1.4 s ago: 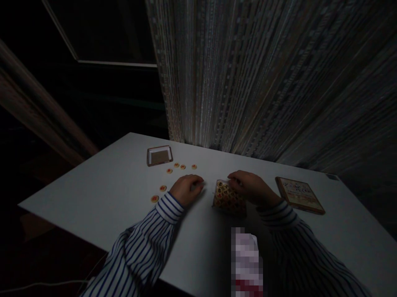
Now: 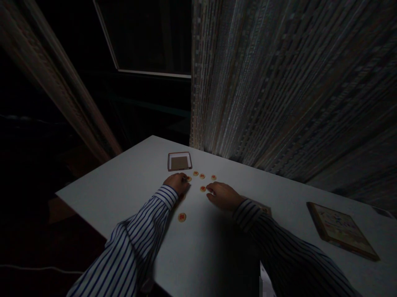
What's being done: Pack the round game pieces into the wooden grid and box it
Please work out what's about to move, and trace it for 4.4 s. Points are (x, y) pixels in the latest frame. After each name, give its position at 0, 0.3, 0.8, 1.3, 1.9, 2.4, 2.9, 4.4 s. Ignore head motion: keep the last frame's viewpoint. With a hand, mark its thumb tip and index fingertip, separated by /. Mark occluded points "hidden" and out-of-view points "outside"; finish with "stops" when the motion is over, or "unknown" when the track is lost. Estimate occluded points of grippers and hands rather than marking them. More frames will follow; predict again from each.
round wooden game piece with red character: (189, 179) (189, 179) (189, 178) (191, 175) (199, 175) (211, 178) (221, 184) (244, 199)
left hand: (187, 184)/(186, 178) (190, 183)/(188, 179) (190, 180)/(189, 177) (192, 176)/(192, 174) (203, 179)/(200, 175) (214, 184)/(211, 177) (225, 191)/(221, 182) (245, 205)/(244, 194)
right hand: (209, 195)/(206, 193) (208, 195)/(207, 192) (209, 195)/(207, 192) (210, 197)/(207, 192) (217, 197)/(214, 189) (228, 197)/(223, 189) (240, 199)/(235, 191) (259, 206)/(254, 207)

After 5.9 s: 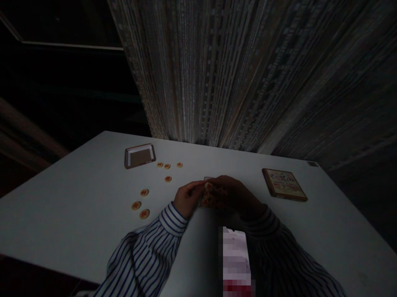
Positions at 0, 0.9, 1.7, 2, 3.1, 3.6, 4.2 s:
right hand: (211, 189)/(204, 185) (229, 187)/(224, 183) (233, 191)/(229, 189) (232, 192)/(229, 190) stops

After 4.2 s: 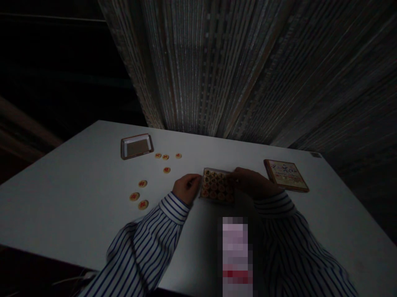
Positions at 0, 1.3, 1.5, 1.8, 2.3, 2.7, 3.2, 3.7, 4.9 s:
left hand: (199, 178)/(202, 178) (198, 179)/(201, 178) (199, 179)/(201, 178) (198, 179)/(201, 178) (197, 179)/(200, 178) (199, 183)/(201, 179) (201, 184)/(203, 181) (201, 185)/(204, 182) (176, 170)/(177, 169)
right hand: (232, 183)/(227, 182) (232, 183)/(227, 182) (232, 182)/(227, 181) (233, 183)/(226, 180) (235, 177)/(230, 173) (235, 177)/(230, 171) (234, 178)/(229, 173) (234, 179)/(229, 174) (216, 172)/(213, 173)

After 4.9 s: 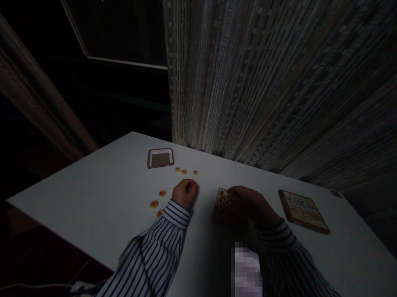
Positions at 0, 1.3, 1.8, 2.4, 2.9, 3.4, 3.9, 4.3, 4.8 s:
round wooden game piece with red character: hidden (188, 184) (199, 185) (208, 192) (211, 196) (215, 199) hidden hidden hidden
left hand: (195, 185)/(196, 185) (187, 183)/(185, 177) (200, 187)/(198, 177) (213, 195)/(211, 190) (218, 195)/(213, 192) stops
right hand: (233, 194)/(228, 194) (225, 194)/(220, 193) (230, 194)/(221, 189) (233, 194)/(225, 188) (231, 196)/(225, 191) (228, 198)/(222, 194) (221, 199)/(217, 198) (221, 198)/(218, 198) (226, 197)/(223, 194)

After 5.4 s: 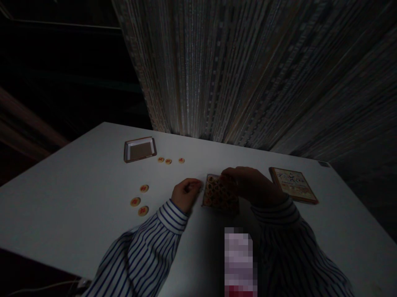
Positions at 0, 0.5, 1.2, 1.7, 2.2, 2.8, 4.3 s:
right hand: (226, 183)/(223, 178) (228, 185)/(225, 182) (230, 186)/(226, 184) (227, 186)/(227, 187) stops

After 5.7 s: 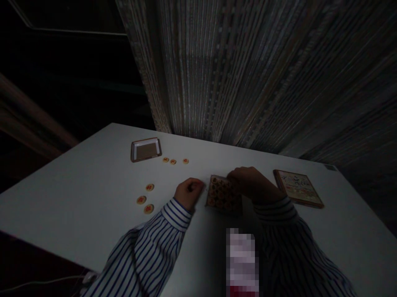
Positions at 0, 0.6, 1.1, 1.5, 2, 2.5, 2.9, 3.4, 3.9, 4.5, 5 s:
round wooden game piece with red character: (185, 161) (185, 161) hidden hidden hidden hidden (188, 157) (195, 155) (209, 158) (213, 163) (219, 168)
left hand: (203, 185)/(202, 185) (198, 174)/(197, 175) (192, 152)/(194, 151) (186, 157)/(186, 152) (187, 160)/(187, 158) (186, 160)/(187, 160) (188, 158)/(188, 155) (196, 157)/(197, 148) (212, 160)/(212, 154) (217, 164)/(218, 161) (220, 168)/(225, 166)
right hand: (232, 180)/(230, 183) (226, 173)/(221, 174) (226, 162)/(221, 161) (222, 159)/(219, 159) (221, 162)/(218, 162) (220, 163)/(217, 162) (220, 165)/(216, 163) (222, 165)/(218, 163) (228, 164)/(223, 160) (229, 167)/(224, 163) (230, 174)/(223, 169)

